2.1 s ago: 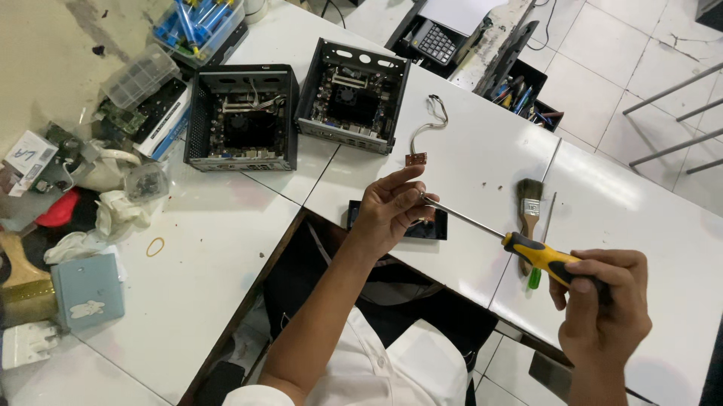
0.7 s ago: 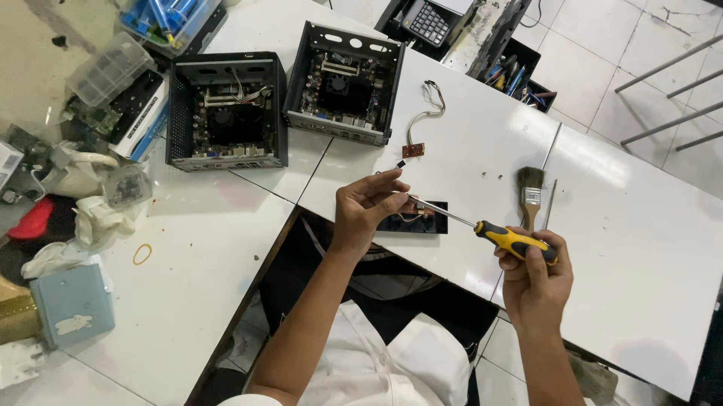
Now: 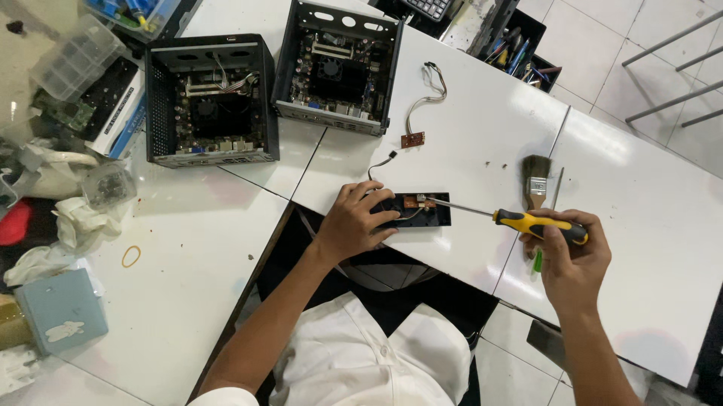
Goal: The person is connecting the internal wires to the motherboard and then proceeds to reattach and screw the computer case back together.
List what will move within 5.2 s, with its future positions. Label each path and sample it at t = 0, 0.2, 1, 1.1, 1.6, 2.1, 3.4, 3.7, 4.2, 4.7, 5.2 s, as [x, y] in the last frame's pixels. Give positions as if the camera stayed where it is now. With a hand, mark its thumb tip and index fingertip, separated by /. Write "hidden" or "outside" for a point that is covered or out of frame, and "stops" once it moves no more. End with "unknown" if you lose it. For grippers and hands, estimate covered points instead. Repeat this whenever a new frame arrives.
yellow and black screwdriver: [515, 220] [498, 218] [479, 215] [478, 214] [471, 211] [458, 211] [440, 197] [441, 195] [434, 186] [432, 186] [438, 183]
right hand: [549, 227]/[555, 222] [525, 224]/[535, 217] [498, 223]/[512, 211] [498, 221]/[512, 210] [488, 219]/[502, 207] [473, 221]/[481, 202] [448, 198]/[446, 190] [444, 192]/[446, 174] [439, 177]/[442, 168] [446, 192]/[438, 172] [442, 173]/[445, 155]

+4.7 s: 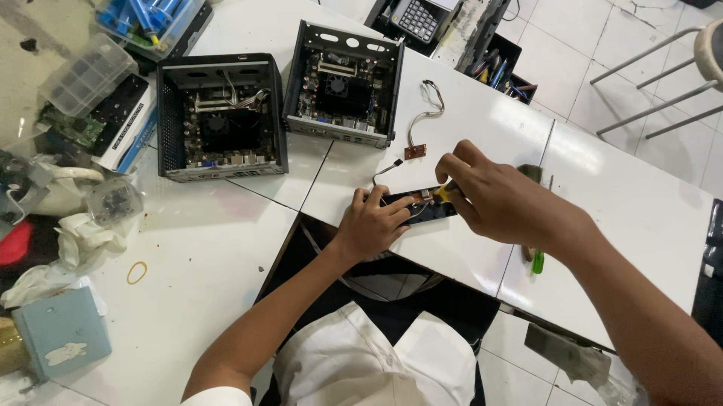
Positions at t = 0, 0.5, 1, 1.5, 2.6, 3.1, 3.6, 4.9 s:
right hand: [457, 197]/[447, 179] [453, 180]/[454, 163] [455, 202]/[450, 179] [458, 189]/[457, 174] [445, 199]/[429, 172] [452, 185]/[460, 183] [446, 200]/[437, 184] [437, 196]/[443, 188]

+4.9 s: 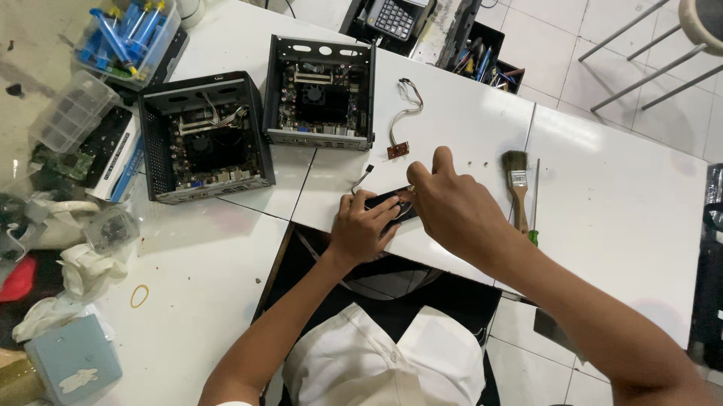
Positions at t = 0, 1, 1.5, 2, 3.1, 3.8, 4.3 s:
yellow and black screwdriver: hidden [483, 239] [496, 214] stops
black plastic front panel: [391, 208] [399, 190] [416, 213] [394, 205] [400, 213] stops
small circuit board with wires: [398, 150] [398, 150] [398, 150] [398, 150] [408, 174] [403, 186] [412, 203]
left hand: [396, 222]/[397, 211] [386, 213]/[381, 212] [396, 231]/[389, 229] [386, 221]/[366, 218] [399, 170]/[391, 152] [399, 198]/[392, 174] [398, 198]/[405, 184]
right hand: [416, 194]/[422, 185] [490, 221]/[493, 204] [440, 241]/[452, 192] [427, 231]/[427, 204] [421, 164]/[417, 162] [444, 208]/[431, 175] [413, 219]/[420, 184]

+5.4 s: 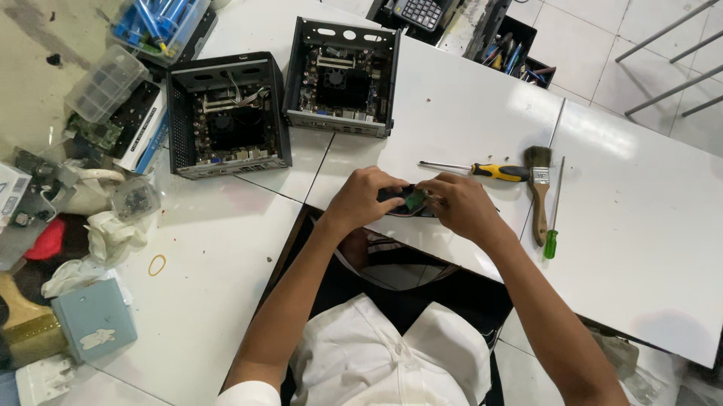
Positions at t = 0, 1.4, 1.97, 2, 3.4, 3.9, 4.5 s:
left hand: [402, 200]/[407, 183] [401, 192]/[405, 176] [391, 223]/[395, 187] [391, 224]/[395, 187] [395, 207]/[401, 189] [398, 211]/[403, 197] [404, 196]/[398, 202]
right hand: [430, 203]/[417, 188] [405, 210]/[411, 189] [411, 212]/[414, 191] [411, 213]/[413, 190] [412, 212]/[410, 187] [418, 205]/[414, 191] [413, 200]/[413, 197]

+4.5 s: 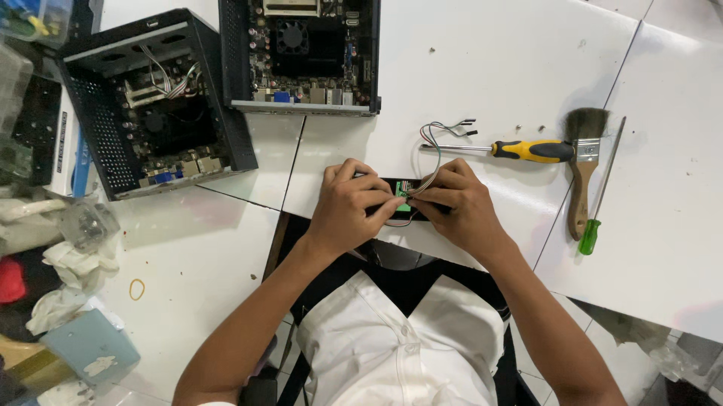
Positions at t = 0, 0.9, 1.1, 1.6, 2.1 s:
yellow and black screwdriver: [507, 149] [507, 149] [507, 149] [507, 149] [497, 176]
black plastic front panel: [399, 198] [403, 201] [402, 201] [413, 198] [413, 181]
small circuit board with wires: [402, 197] [404, 202] [403, 201] [402, 195] [401, 178]
left hand: [400, 201]/[394, 204] [400, 209]/[397, 201] [401, 209]/[395, 202] [397, 207]/[394, 199] [393, 189]/[390, 181]
right hand: [413, 199]/[413, 197] [424, 191]/[424, 193] [424, 191]/[424, 195] [541, 126]/[537, 113] [507, 193]/[509, 178]

